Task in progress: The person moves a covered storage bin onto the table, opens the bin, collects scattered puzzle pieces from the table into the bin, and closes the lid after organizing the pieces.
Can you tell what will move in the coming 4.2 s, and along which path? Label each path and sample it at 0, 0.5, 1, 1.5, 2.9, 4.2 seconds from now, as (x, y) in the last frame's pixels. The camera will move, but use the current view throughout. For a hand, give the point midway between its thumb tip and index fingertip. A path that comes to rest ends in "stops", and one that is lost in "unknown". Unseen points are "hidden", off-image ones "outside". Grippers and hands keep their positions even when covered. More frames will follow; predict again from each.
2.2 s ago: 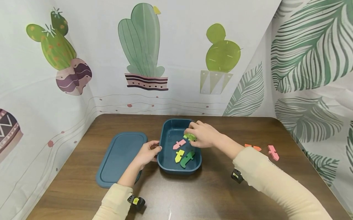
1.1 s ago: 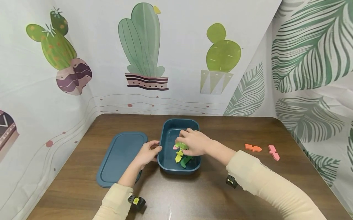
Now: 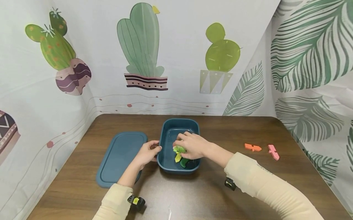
right hand: (178, 152) (177, 149) (181, 149) (188, 148) (215, 147) (241, 146)

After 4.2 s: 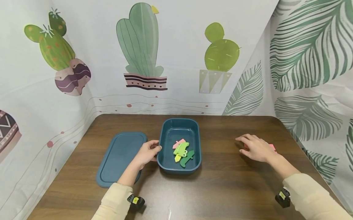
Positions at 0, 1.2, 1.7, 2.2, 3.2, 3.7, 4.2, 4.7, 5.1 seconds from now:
orange puzzle piece: hidden (249, 146) (249, 146) (248, 146) (247, 143) (245, 142) (240, 141) (235, 140) (231, 139)
right hand: (240, 145) (248, 146) (248, 146) (248, 146) (248, 144) (246, 143) (241, 142) (236, 141) (232, 139)

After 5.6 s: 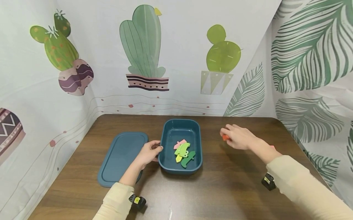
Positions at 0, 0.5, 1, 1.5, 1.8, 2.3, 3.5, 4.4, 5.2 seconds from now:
orange puzzle piece: (226, 137) (220, 132) (211, 133) (203, 132) (197, 132) (191, 132) (178, 136) (174, 140) (173, 142)
right hand: (227, 139) (222, 134) (212, 134) (203, 133) (198, 133) (191, 133) (178, 137) (175, 140) (176, 137)

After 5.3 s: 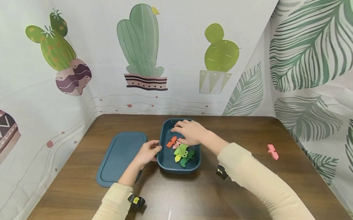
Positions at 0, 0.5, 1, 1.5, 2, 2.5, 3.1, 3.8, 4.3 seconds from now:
right hand: (176, 136) (181, 135) (188, 134) (198, 133) (206, 133) (221, 131) (239, 132) (254, 135) (261, 140)

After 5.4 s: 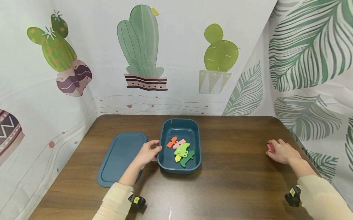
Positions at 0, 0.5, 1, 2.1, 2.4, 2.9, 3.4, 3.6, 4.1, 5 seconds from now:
bright pink puzzle piece: (271, 149) (271, 148) (271, 147) (270, 146) (270, 146) (264, 141) (260, 138) (258, 138) (252, 137) (242, 136)
right hand: (270, 148) (272, 148) (272, 148) (272, 148) (271, 147) (265, 143) (260, 139) (258, 138) (253, 138) (242, 138)

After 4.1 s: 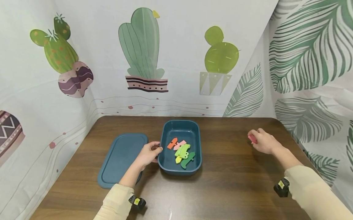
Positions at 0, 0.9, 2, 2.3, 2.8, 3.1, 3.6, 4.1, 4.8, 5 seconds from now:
bright pink puzzle piece: (253, 139) (242, 138) (229, 137) (225, 136) (218, 138) (214, 137) (208, 137) (203, 137) (194, 137) (191, 138)
right hand: (253, 140) (243, 139) (229, 137) (225, 137) (219, 139) (215, 139) (209, 139) (203, 139) (195, 140) (192, 141)

